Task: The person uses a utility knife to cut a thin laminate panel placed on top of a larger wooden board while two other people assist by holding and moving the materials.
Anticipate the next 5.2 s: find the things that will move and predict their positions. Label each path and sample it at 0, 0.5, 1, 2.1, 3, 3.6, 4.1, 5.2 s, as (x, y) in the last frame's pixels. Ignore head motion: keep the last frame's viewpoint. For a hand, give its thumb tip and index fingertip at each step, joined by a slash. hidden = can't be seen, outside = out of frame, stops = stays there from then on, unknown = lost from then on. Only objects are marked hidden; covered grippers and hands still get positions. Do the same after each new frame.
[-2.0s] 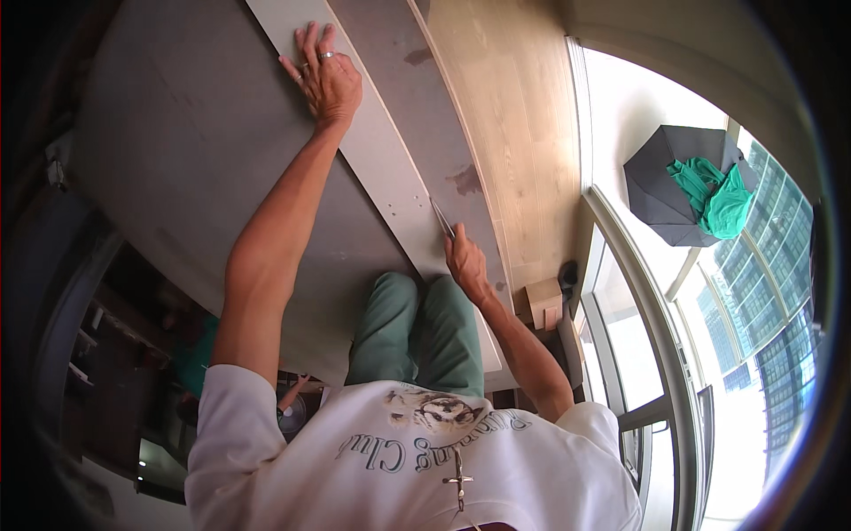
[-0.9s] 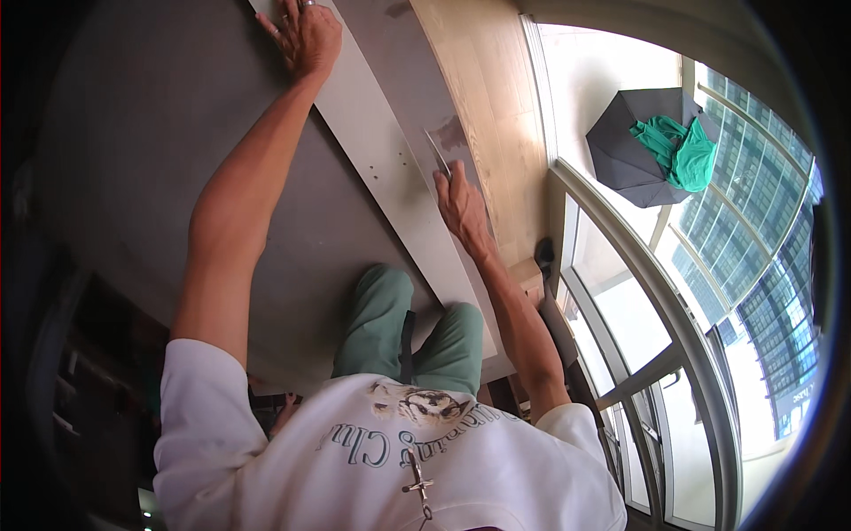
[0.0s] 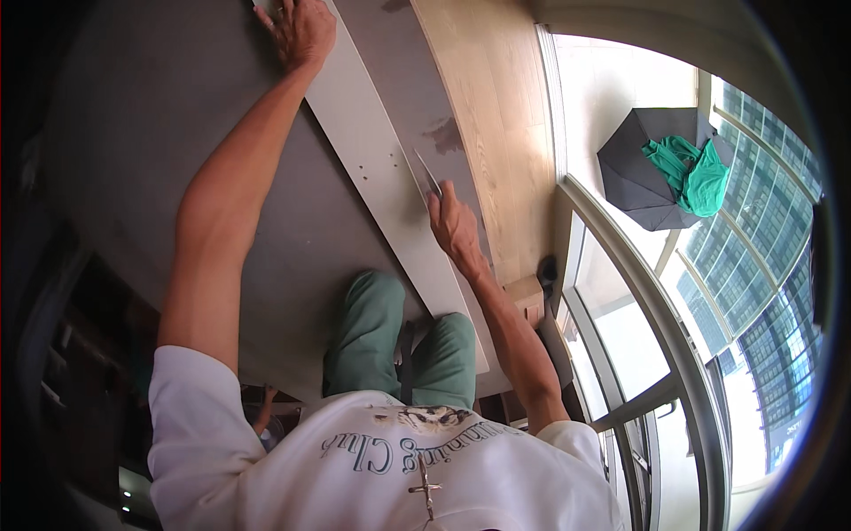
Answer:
utility knife: (429, 177) (405, 141) (406, 85) (364, 10) (441, 93) (459, 75) (454, 78) (446, 243)
thin dark grey laminate panel: (419, 100) (419, 100) (419, 100) (419, 100) (413, 99) (412, 91) (410, 94) (442, 169)
right hand: (432, 197)/(441, 194) (411, 163)/(420, 158) (408, 110)/(421, 111) (373, 33)/(387, 33) (452, 123)/(455, 92) (452, 95)/(453, 99) (448, 99)/(453, 105) (449, 256)/(455, 248)

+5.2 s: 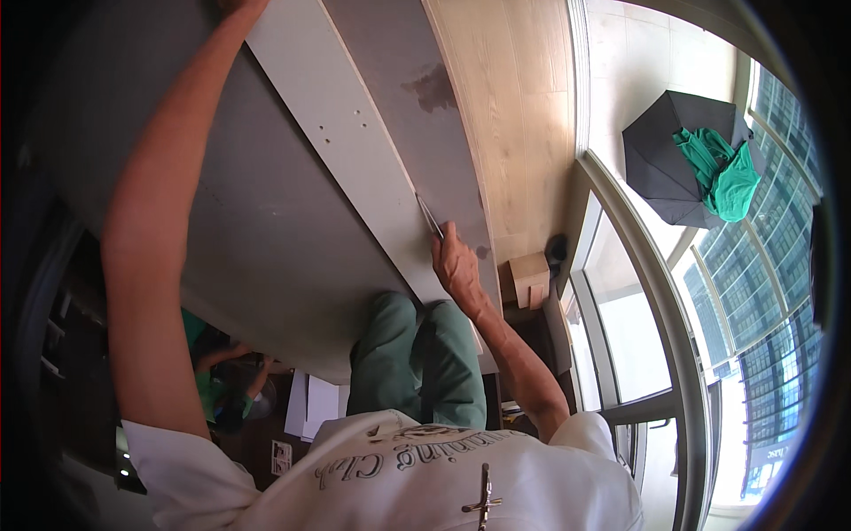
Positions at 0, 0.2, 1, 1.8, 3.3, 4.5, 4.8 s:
utility knife: (431, 219) (435, 236) (416, 167) (434, 189) (479, 352) (472, 344) (474, 342)
left hand: outside outside (375, 166)/(371, 141) (375, 174)/(363, 154) (407, 321)/(412, 310) stops
right hand: (434, 234)/(442, 226) (438, 256)/(447, 244) (423, 197)/(435, 187) (436, 204)/(447, 188) (474, 357)/(480, 358) (472, 350)/(478, 350) (472, 349)/(480, 349)

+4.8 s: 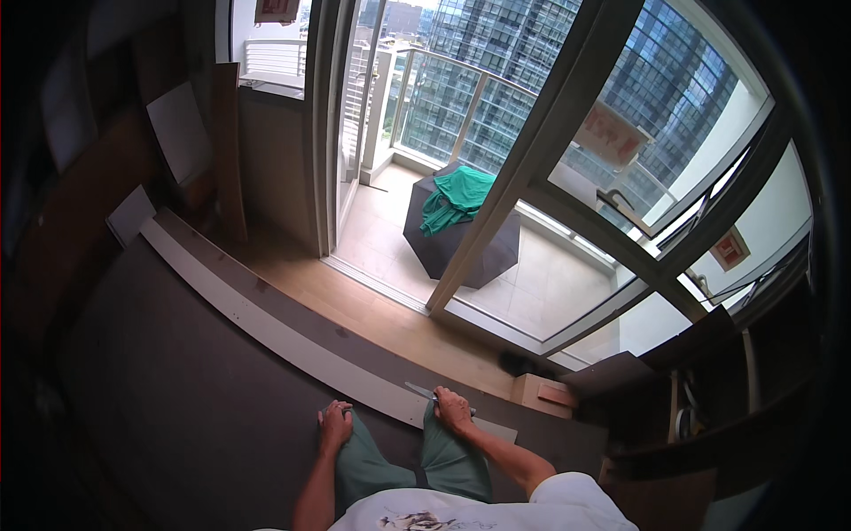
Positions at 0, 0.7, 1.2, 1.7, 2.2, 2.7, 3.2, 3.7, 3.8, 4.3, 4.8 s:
utility knife: (424, 393) (424, 393) (425, 395) (424, 395) (424, 394) (422, 394) (422, 393) (424, 399) (420, 381) (331, 353) (277, 317)
left hand: (349, 415)/(350, 408) (351, 416)/(352, 410) (350, 415)/(351, 410) (349, 415)/(351, 409) (350, 415)/(351, 409) (350, 415)/(351, 409) (348, 414)/(350, 407) (352, 416)/(353, 410) (339, 394)/(340, 389) (282, 343)/(276, 337) (284, 338)/(276, 329)
right hand: (437, 403)/(438, 393) (437, 403)/(438, 394) (437, 403)/(437, 395) (437, 403)/(437, 395) (436, 402)/(437, 394) (438, 401)/(436, 395) (435, 401)/(434, 394) (436, 408)/(437, 397) (430, 394)/(431, 381) (338, 362)/(342, 359) (286, 325)/(289, 321)

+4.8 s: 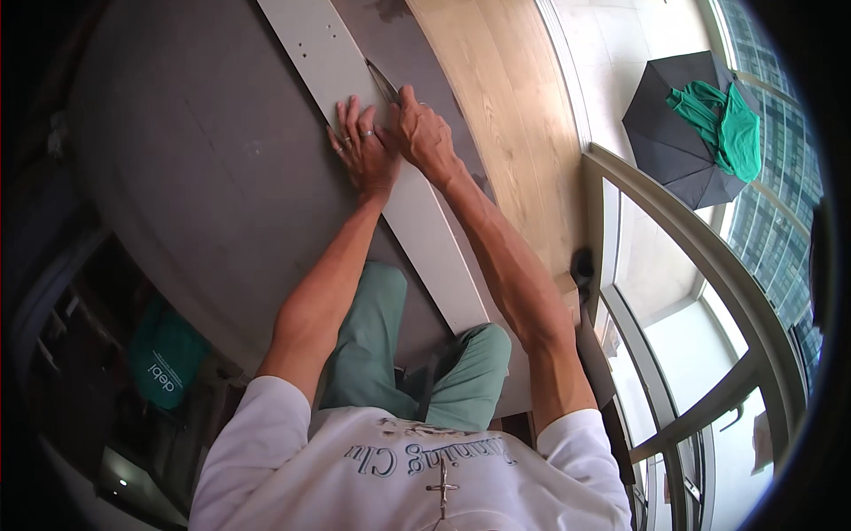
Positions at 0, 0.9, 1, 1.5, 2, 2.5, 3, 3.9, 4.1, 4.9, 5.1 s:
utility knife: (384, 82) (366, 52) (411, 134) (367, 60) (459, 248) (348, 20) (441, 211) (451, 130) (464, 121) (458, 114) (460, 107)
right hand: (394, 108)/(405, 101) (374, 76)/(389, 72) (417, 160)/(429, 152) (376, 82)/(390, 79) (461, 272)/(471, 265) (362, 42)/(368, 31) (448, 240)/(452, 223) (459, 160)/(465, 132) (467, 148)/(473, 136) (454, 134)/(467, 137) (454, 124)/(465, 133)

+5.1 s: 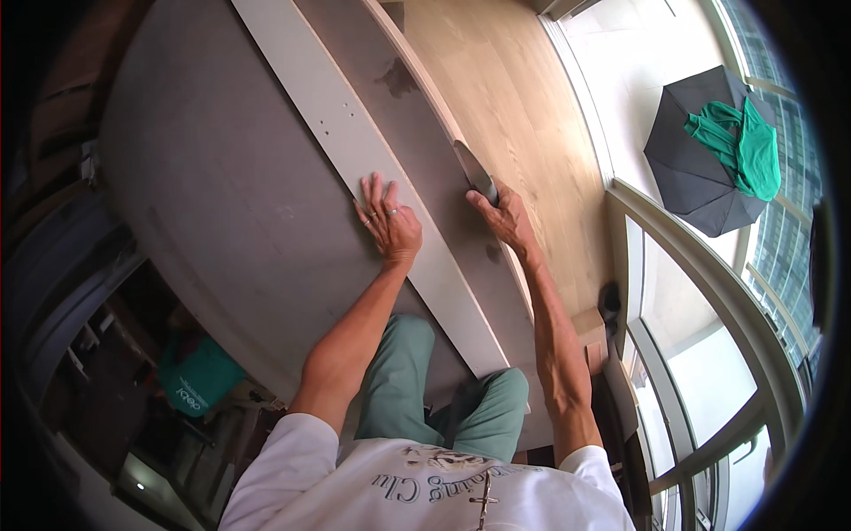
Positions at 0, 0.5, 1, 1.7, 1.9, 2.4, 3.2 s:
utility knife: (479, 175) (470, 184) (473, 259) (477, 289) (472, 279) (488, 299) (477, 291)
thin dark grey laminate panel: (429, 149) (428, 125) (465, 224) stops
left hand: (397, 204)/(394, 181) (396, 207)/(392, 183) (396, 201)/(394, 177) (397, 200)/(394, 178) (400, 197)/(396, 177) (401, 189)/(396, 169) (391, 187)/(385, 166)
right hand: (473, 193)/(484, 199) (465, 199)/(476, 198) (474, 278)/(481, 270) (482, 315)/(488, 310) (482, 305)/(489, 295) (489, 318)/(499, 315) (481, 312)/(490, 307)

